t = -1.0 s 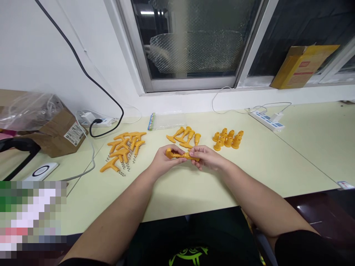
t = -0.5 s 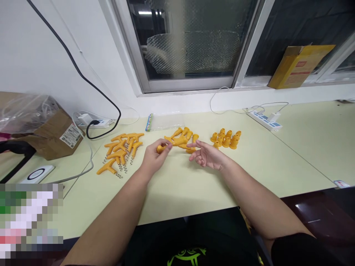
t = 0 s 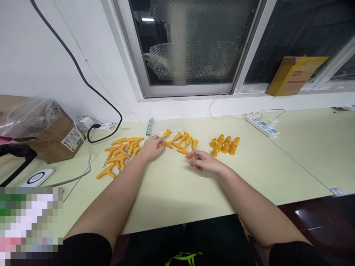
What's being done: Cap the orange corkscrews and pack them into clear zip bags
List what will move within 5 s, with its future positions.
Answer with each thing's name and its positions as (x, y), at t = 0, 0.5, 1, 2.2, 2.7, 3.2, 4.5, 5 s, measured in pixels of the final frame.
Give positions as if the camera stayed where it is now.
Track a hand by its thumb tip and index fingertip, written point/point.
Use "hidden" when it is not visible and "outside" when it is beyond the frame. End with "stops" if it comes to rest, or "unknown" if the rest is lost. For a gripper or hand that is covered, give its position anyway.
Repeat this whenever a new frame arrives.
orange corkscrew: (136, 151) (136, 151) (136, 151) (136, 147) (133, 147) hidden (171, 151) (173, 156)
orange corkscrew cap: (215, 151) (215, 151) (215, 151) (215, 152) (216, 151) (207, 150) (192, 154) (190, 157)
left hand: (164, 145)/(163, 146) (165, 146)/(170, 141) (173, 150)/(180, 142) (137, 147)/(137, 142) (130, 143)/(132, 139) unknown
right hand: (187, 162)/(188, 159) (190, 158)/(191, 157) (189, 161)/(185, 153) (217, 150)/(217, 145) (218, 152)/(218, 148) (208, 154)/(209, 150) (191, 158)/(189, 152) (189, 161)/(186, 156)

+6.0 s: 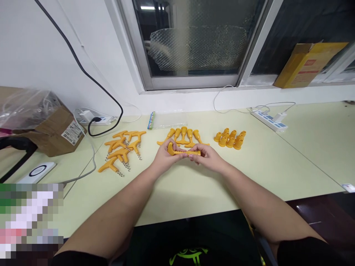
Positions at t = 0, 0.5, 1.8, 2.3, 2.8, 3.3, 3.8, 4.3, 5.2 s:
orange corkscrew: (175, 151) (165, 138) (161, 143) stops
orange corkscrew cap: (194, 153) (181, 139) (163, 132) stops
orange corkscrew: (139, 134) (139, 134) (139, 134) (135, 133) (150, 138) (167, 143) (168, 144) (171, 145) (176, 151)
orange corkscrew cap: (217, 137) (217, 137) (217, 137) (220, 138) (220, 137) (209, 136) (202, 145) (199, 143) (194, 149)
left hand: (189, 155)/(175, 152) (168, 140)/(168, 141) (144, 143)/(142, 138) (135, 134)/(137, 130) unknown
right hand: (189, 156)/(190, 156) (193, 147)/(193, 144) (202, 145)/(203, 144) (218, 134)/(218, 134) (218, 137)/(219, 136) (210, 135)/(212, 134) (196, 143)/(201, 140) (196, 147)/(197, 142) (194, 153)/(193, 148)

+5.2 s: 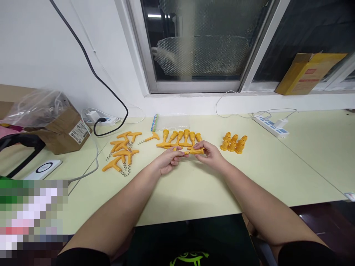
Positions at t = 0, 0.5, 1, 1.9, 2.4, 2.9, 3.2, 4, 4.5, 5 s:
orange corkscrew: (179, 152) (179, 152) (184, 162) (192, 150) (208, 145) stops
orange corkscrew cap: (196, 151) (196, 152) (200, 163) (198, 138) (209, 133) (205, 136) stops
orange corkscrew: (154, 137) (154, 137) (154, 137) (154, 137) (154, 137) (155, 138) (152, 138) (165, 142) (168, 145) (177, 150)
orange corkscrew cap: (225, 145) (225, 145) (225, 145) (225, 145) (225, 145) (225, 145) (223, 146) (218, 148) (202, 151) (196, 155)
left hand: (186, 154)/(180, 149) (192, 155)/(179, 149) (192, 170)/(188, 161) (189, 152)/(194, 149) (154, 143)/(158, 138) (153, 143)/(155, 142) (150, 143)/(151, 136) (166, 136)/(165, 137) (167, 136)/(163, 141) (186, 151)/(178, 149)
right hand: (196, 155)/(196, 151) (193, 155)/(194, 152) (192, 158)/(194, 167) (192, 157)/(188, 148) (205, 149)/(202, 143) (206, 151)/(203, 144) (209, 146)/(207, 140) (218, 149)/(219, 147) (198, 154)/(196, 148) (193, 158)/(190, 151)

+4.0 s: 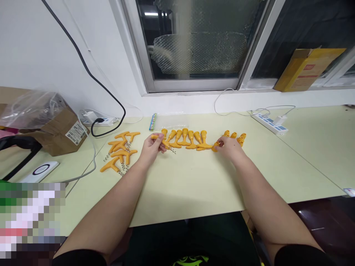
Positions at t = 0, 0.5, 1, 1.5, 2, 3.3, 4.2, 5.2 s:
orange corkscrew: (162, 141) (165, 144) (174, 149) (176, 151) (178, 157) (178, 156) (179, 151) (185, 154)
orange corkscrew cap: (216, 146) (199, 150) (194, 154) (195, 154) (197, 161) (196, 158) (193, 154) (185, 137)
left hand: (164, 135)/(163, 136) (165, 135)/(161, 140) (184, 150)/(176, 148) (188, 154)/(179, 151) (191, 162)/(181, 158) (190, 159)/(182, 157) (183, 147)/(179, 151) (186, 157)/(188, 154)
right hand: (217, 147)/(217, 145) (196, 153)/(195, 147) (192, 157)/(188, 150) (191, 159)/(189, 153) (191, 155)/(190, 160) (191, 151)/(195, 157) (193, 150)/(197, 154) (191, 165)/(187, 153)

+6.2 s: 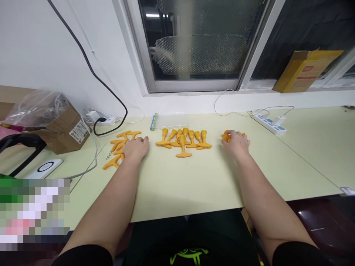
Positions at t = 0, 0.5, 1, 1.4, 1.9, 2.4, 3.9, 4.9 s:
orange corkscrew: (120, 146) (123, 146) (125, 145) (126, 145) (126, 131) (162, 138) (178, 149) (177, 150)
orange corkscrew cap: (226, 137) (225, 137) (220, 144) (217, 144) (217, 142) (218, 139) (197, 149) (195, 152)
left hand: (146, 137)/(143, 141) (143, 139)/(143, 137) (134, 143)/(129, 137) (135, 144)/(127, 140) (128, 133)/(125, 126) (168, 137)/(158, 135) (191, 154)/(177, 149) (191, 154)/(175, 149)
right hand: (224, 140)/(226, 135) (224, 141)/(225, 135) (220, 141)/(219, 140) (217, 142)/(217, 141) (214, 143)/(215, 140) (215, 143)/(216, 138) (192, 153)/(195, 152) (193, 147)/(194, 152)

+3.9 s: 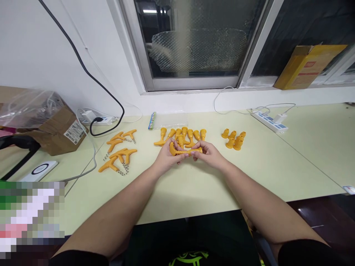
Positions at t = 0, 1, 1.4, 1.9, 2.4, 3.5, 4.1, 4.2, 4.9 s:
left hand: (190, 155)/(176, 149) (190, 154)/(174, 149) (187, 151)/(173, 147) (185, 149)/(172, 149) (190, 157)/(177, 152) (187, 156)/(184, 155) (182, 148)/(178, 141) (182, 145)/(175, 137) (181, 151)/(181, 143)
right hand: (191, 153)/(194, 152) (192, 147)/(193, 152) (191, 154)/(191, 149) (191, 156)/(192, 148) (193, 148)/(193, 149) (193, 151)/(195, 150) (196, 145)/(198, 141) (196, 146)/(197, 141) (197, 148)/(199, 141)

